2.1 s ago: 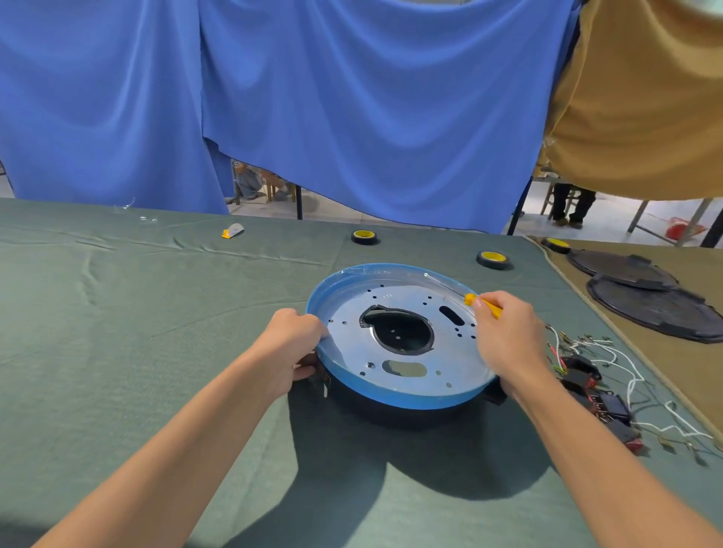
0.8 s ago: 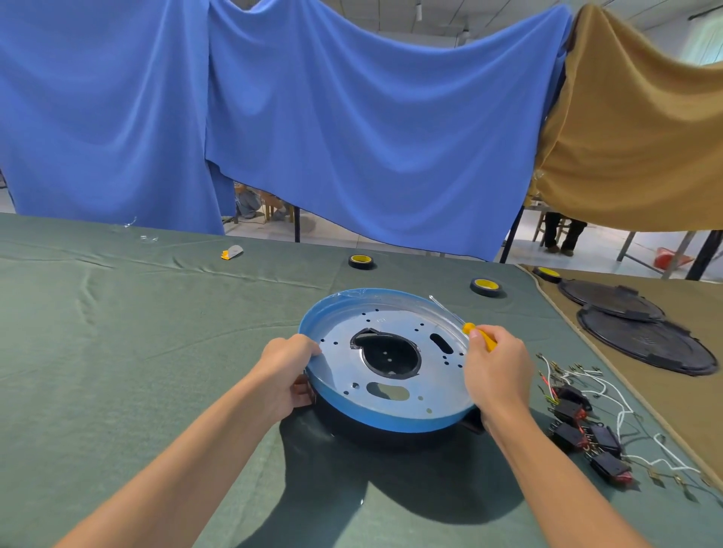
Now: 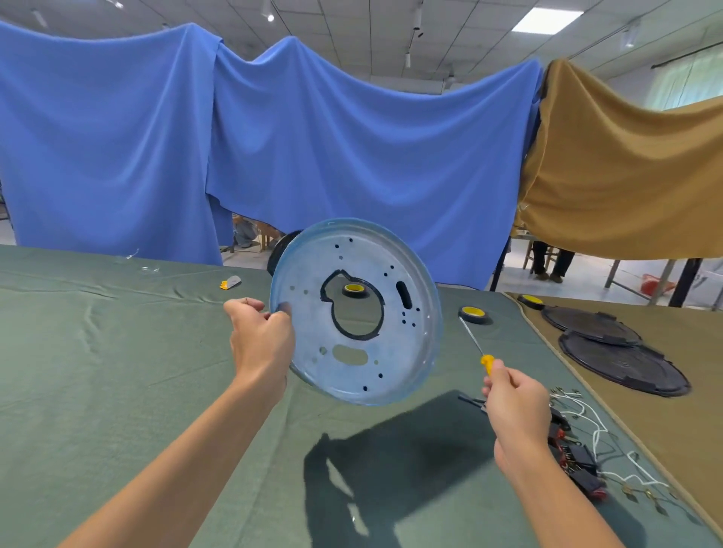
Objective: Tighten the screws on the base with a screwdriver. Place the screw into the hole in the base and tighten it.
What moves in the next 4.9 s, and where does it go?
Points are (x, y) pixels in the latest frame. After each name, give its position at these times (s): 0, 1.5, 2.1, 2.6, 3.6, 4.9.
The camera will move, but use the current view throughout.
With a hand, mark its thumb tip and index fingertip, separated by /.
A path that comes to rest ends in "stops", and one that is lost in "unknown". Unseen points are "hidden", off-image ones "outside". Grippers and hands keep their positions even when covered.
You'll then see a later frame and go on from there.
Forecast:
left hand: (279, 305)/(262, 306) (328, 451)/(324, 361) (374, 396)/(361, 376) (417, 370)/(392, 377) (378, 376)/(365, 358) (374, 374)/(363, 357)
right hand: (497, 361)/(479, 380) (420, 360)/(426, 367) (410, 366)/(417, 371) (485, 389)/(478, 390) (492, 404)/(482, 410) (378, 363)/(370, 359)

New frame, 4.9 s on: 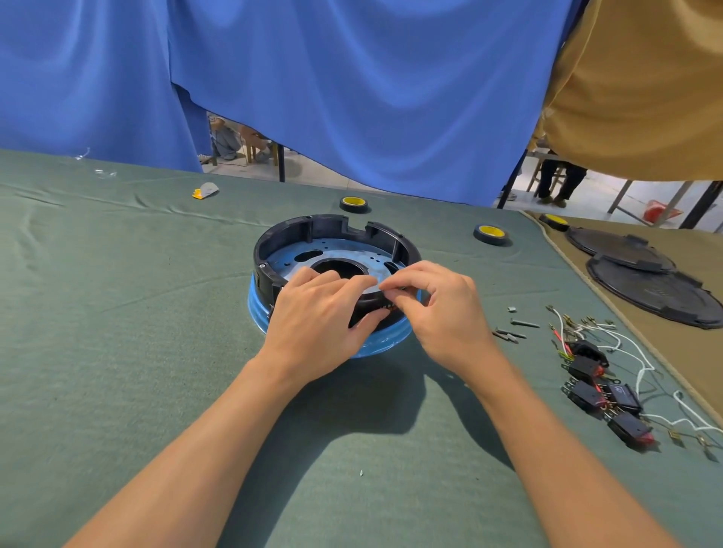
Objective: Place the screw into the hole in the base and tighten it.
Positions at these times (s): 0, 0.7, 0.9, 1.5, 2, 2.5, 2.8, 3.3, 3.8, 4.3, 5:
left hand: (385, 303)/(370, 282) (386, 305)/(370, 280) (384, 306)/(370, 280) (378, 302)/(374, 293) (389, 337)/(371, 294) (377, 348)/(366, 295) (377, 350)/(368, 293) (388, 315)/(368, 285) (380, 303)/(372, 287) (369, 320)/(354, 258) (368, 171)/(316, 144)
right hand: (390, 289)/(379, 285) (411, 305)/(390, 286) (408, 311)/(383, 288) (489, 322)/(484, 318) (481, 319)/(483, 324) (442, 301)/(441, 301) (436, 289)/(436, 286) (430, 301)/(427, 297) (429, 306)/(423, 301) (457, 278)/(460, 277) (476, 211)/(469, 201)

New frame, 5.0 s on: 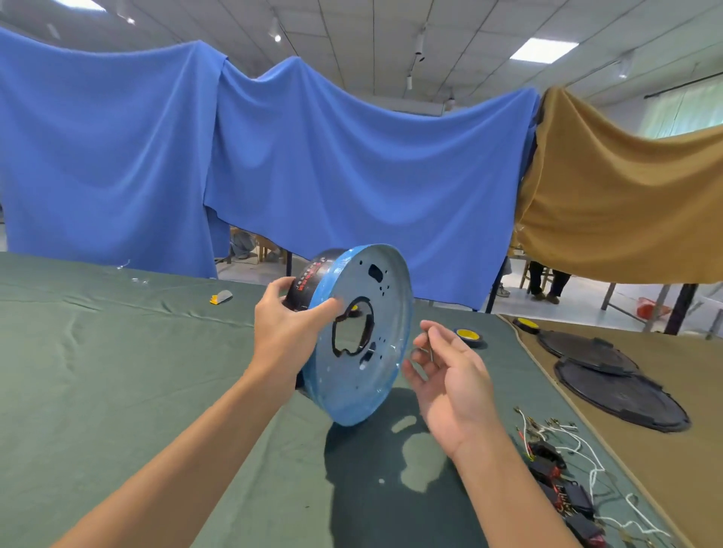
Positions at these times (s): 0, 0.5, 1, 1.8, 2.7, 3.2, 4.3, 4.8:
left hand: (343, 304)/(310, 281) (315, 341)/(313, 361) (289, 339)/(307, 373) (293, 361)/(300, 402) (289, 363)/(293, 410) (289, 365)/(293, 412) (287, 360)/(296, 410) (291, 375)/(292, 407)
right hand: (425, 330)/(418, 323) (413, 327)/(404, 325) (386, 336)/(381, 340) (304, 351)/(300, 348) (304, 356)/(291, 359) (299, 355)/(288, 359) (297, 358)/(291, 362) (279, 343)/(269, 354)

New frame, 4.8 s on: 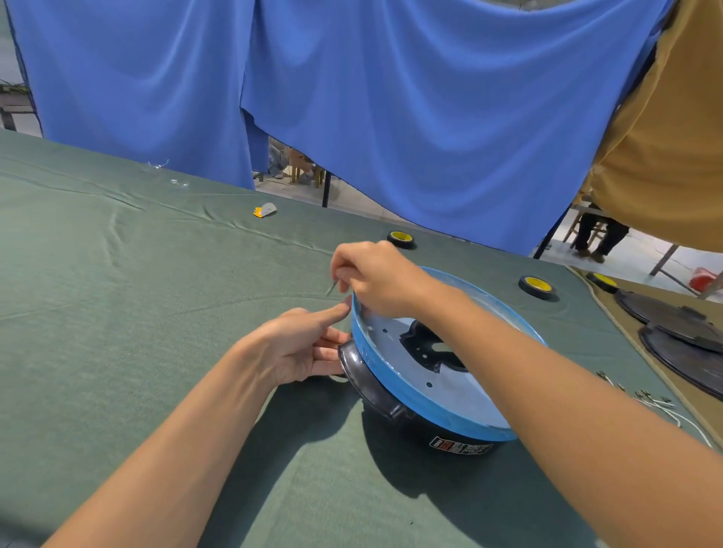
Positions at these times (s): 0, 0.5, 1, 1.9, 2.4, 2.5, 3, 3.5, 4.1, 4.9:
left hand: (359, 306)/(355, 339) (358, 323)/(363, 330) (360, 285)/(352, 357) (362, 293)/(352, 360) (364, 295)/(350, 359) (364, 296)/(351, 360) (364, 295)/(354, 358) (363, 298)/(353, 355) (358, 310)/(371, 399) (380, 322)/(369, 378)
right hand: (347, 267)/(335, 278) (355, 248)/(351, 261) (375, 239)/(370, 249) (370, 298)/(354, 309) (371, 306)/(375, 322) (366, 302)/(372, 319) (360, 309)/(365, 322) (344, 293)/(370, 327) (382, 381)/(365, 351) (390, 325)/(377, 320)

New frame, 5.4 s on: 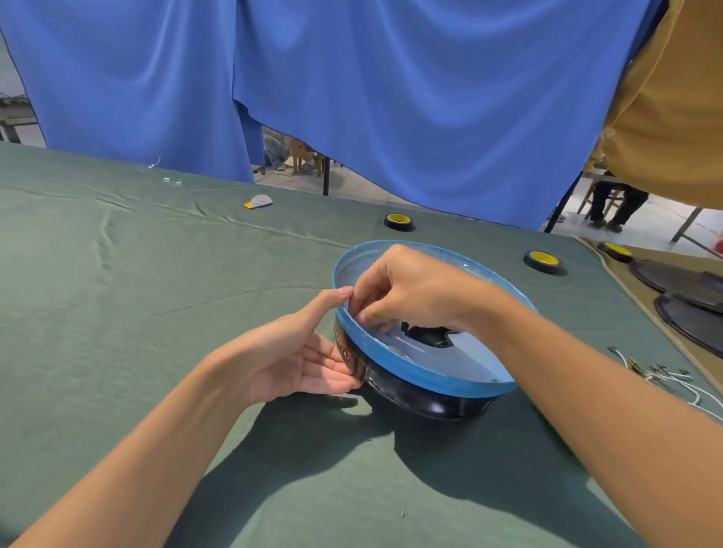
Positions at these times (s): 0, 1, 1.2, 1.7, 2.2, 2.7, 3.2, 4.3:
left hand: (357, 298)/(355, 372) (349, 292)/(355, 367) (350, 292)/(354, 367) (351, 289)/(351, 365) (333, 275)/(348, 341) (336, 275)/(346, 328) (330, 274)/(339, 330) (329, 275)/(339, 327)
right hand: (361, 319)/(350, 323) (359, 316)/(355, 322) (360, 315)/(350, 318) (352, 312)/(352, 321) (340, 296)/(343, 304) (344, 290)/(332, 296) (341, 294)/(327, 296) (336, 285)/(346, 295)

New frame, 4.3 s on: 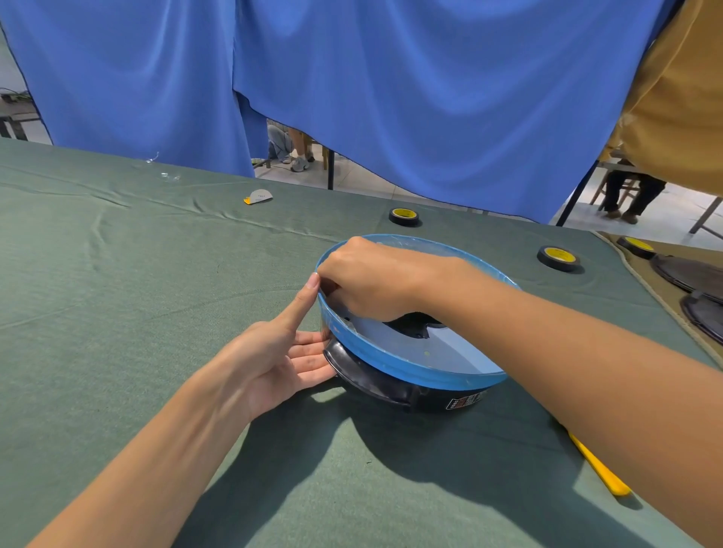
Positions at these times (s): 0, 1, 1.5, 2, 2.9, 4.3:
left hand: (324, 281)/(338, 335) (323, 284)/(338, 334) (327, 285)/(332, 335) (332, 298)/(326, 337) stops
right hand: (334, 290)/(344, 302) (338, 293)/(344, 314) (475, 285)/(491, 308) (580, 424)/(605, 436) (377, 200)/(389, 176) (311, 212)/(322, 214)

